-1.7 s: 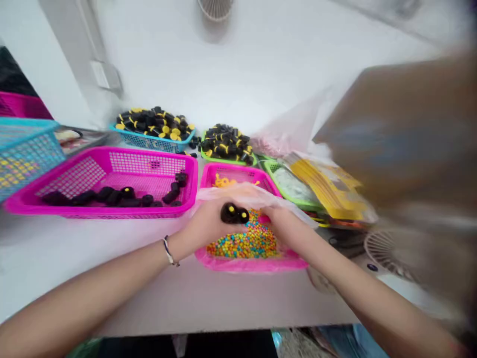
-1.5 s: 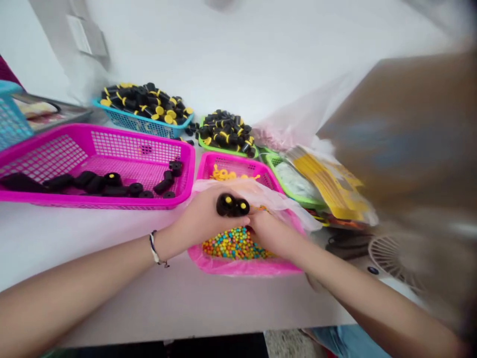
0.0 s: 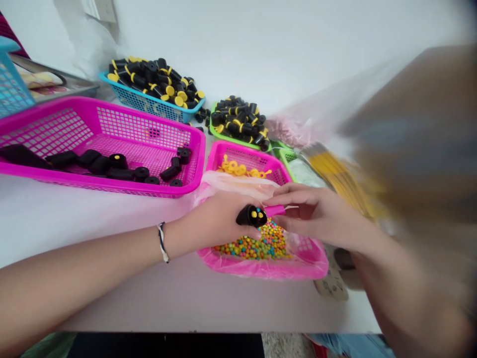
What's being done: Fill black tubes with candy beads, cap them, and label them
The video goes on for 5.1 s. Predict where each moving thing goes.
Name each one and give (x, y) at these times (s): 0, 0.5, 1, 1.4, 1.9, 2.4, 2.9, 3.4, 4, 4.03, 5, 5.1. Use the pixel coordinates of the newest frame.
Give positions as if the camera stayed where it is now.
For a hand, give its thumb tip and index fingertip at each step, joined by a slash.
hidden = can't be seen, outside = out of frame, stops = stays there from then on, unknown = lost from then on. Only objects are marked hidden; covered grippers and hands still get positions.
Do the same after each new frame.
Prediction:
small pink scoop: (274, 211) (270, 231) (253, 235) (277, 218) (266, 197) (282, 193) (256, 221) (254, 225) (268, 190) (266, 190) (271, 234) (271, 234)
black tube with yellow peg: (247, 215) (249, 208) (244, 196) (245, 200) (246, 204) (247, 202) (244, 198) (246, 201) (245, 202) (245, 201) (252, 224) (252, 223)
black tube with yellow peg: (259, 218) (264, 213) (259, 197) (259, 200) (259, 204) (260, 202) (257, 197) (259, 199) (257, 200) (257, 201) (264, 225) (264, 225)
left hand: (260, 235)/(268, 216) (264, 234)/(268, 210) (266, 211)/(263, 193) (269, 212)/(273, 197) (266, 216)/(270, 202) (266, 214)/(272, 200) (261, 209)/(262, 196) (263, 212)/(265, 197) (265, 210)/(266, 199) (265, 210)/(265, 200) (271, 243)/(270, 229) (271, 246)/(270, 229)
right hand: (275, 218)/(261, 207) (272, 237)/(263, 242) (252, 237)/(247, 231) (275, 223)/(272, 216) (269, 197)/(256, 195) (287, 196)/(269, 195) (270, 223)/(249, 221) (261, 224)/(248, 226) (276, 192)/(266, 188) (273, 190)/(262, 188) unknown

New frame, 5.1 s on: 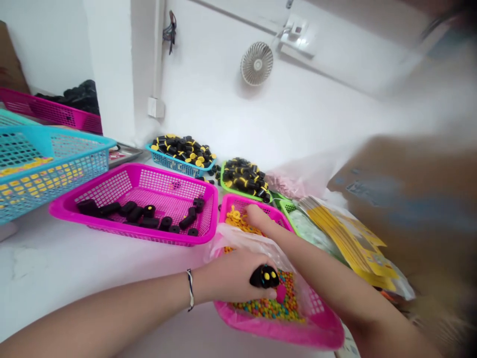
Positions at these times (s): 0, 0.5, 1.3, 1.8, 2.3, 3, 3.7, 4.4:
black tube with yellow peg: (262, 276) (260, 276) (307, 254) (307, 252) (305, 251) (300, 255) (294, 245) (305, 259)
black tube with yellow peg: (273, 278) (274, 278) (338, 266) (349, 269) (354, 277) (339, 266) (337, 262) (342, 274)
yellow cap with tab: hidden (263, 212) (370, 261) (347, 256) (344, 248) (376, 262) (342, 244) (369, 268)
left hand: (281, 301)/(279, 284) (283, 300)/(282, 281) (387, 304)/(341, 248) (386, 291)/(325, 207) (388, 276)/(318, 201) (379, 289)/(299, 198) (388, 270)/(297, 187) (381, 289)/(296, 189)
right hand: (238, 217)/(241, 213) (265, 214)/(266, 217) (372, 257)/(395, 259) (341, 290)/(367, 257) (327, 273)/(378, 249) (450, 311)/(371, 258) (317, 280)/(364, 245) (375, 290)/(367, 259)

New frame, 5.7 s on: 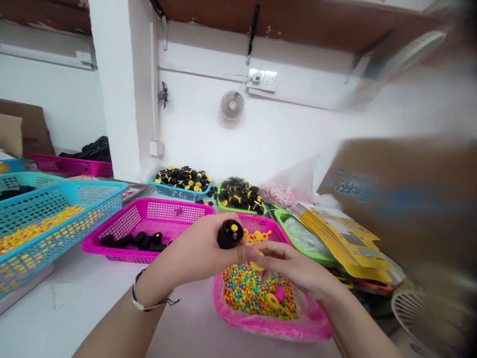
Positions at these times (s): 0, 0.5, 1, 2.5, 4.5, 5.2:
black tube with yellow peg: (230, 234) (230, 231) (245, 242) (263, 250) hidden hidden
yellow cap with tab: (271, 301) (271, 301) hidden (270, 233) hidden hidden
left hand: (256, 252)/(243, 242) (253, 247)/(239, 235) (263, 255)/(252, 236) (264, 218)/(282, 252) (232, 165)/(226, 154) (208, 234)/(206, 230)
right hand: (251, 249)/(244, 247) (247, 201)/(247, 204) (264, 304)/(267, 300) (259, 289)/(287, 223) (359, 352)/(335, 305) outside

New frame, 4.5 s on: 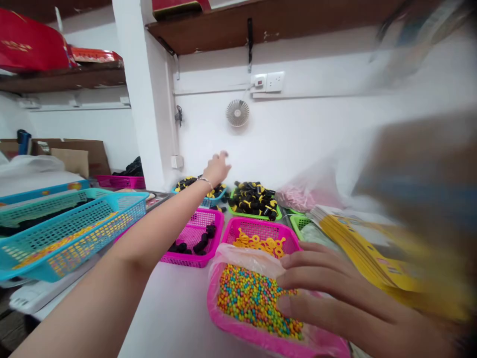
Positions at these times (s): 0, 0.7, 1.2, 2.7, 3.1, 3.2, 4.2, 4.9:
bunch of black tubes with pink and yellow pegs: hidden hidden hidden (199, 246) (205, 227) (217, 212) (235, 238) (274, 247)
left hand: (232, 171)/(228, 161) (216, 239)/(215, 235) unknown
right hand: outside/(279, 310) outside outside outside outside (269, 296)/(257, 262) (245, 248)/(241, 232) (269, 246)/(288, 240)

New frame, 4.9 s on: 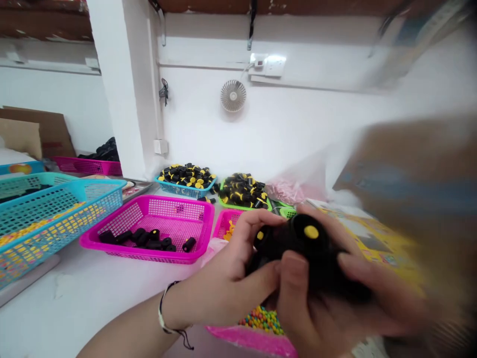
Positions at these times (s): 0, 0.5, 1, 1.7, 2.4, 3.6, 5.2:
bunch of black tubes with pink and yellow pegs: (298, 254) (314, 243) (310, 266) (276, 247) (261, 230) (280, 274) (241, 261)
left hand: (286, 263)/(282, 223) (273, 261)/(263, 206) (297, 309)/(272, 201) (304, 281)/(278, 232) (267, 251)/(252, 225) outside/(316, 310) (252, 288)/(254, 266)
right hand: (288, 250)/(333, 250) (297, 245)/(337, 250) unknown

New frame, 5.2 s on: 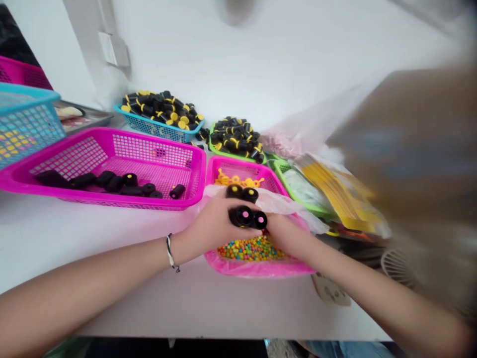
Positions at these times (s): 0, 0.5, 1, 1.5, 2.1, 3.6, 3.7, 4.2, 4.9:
small pink scoop: hidden hidden (273, 217) (272, 210) hidden (261, 207) (260, 205) (280, 241) (280, 241)
bunch of black tubes with pink and yellow pegs: (245, 208) (245, 205) (246, 209) (246, 208) (244, 203) (245, 207) (245, 207) (247, 208) (248, 198)
left hand: (258, 233)/(261, 213) (262, 231)/(259, 209) (266, 236)/(257, 217) (266, 235)/(257, 217) (267, 228)/(254, 211) (267, 229)/(251, 221) (267, 230)/(250, 221) (266, 232)/(256, 213) (275, 225)/(260, 211)
right hand: (257, 229)/(256, 228) (258, 241)/(249, 237) (276, 222)/(267, 211) (279, 210)/(259, 208) (270, 244)/(257, 243) (262, 214)/(252, 207) (262, 211)/(249, 205) (265, 183)/(259, 174) (261, 158)/(259, 155)

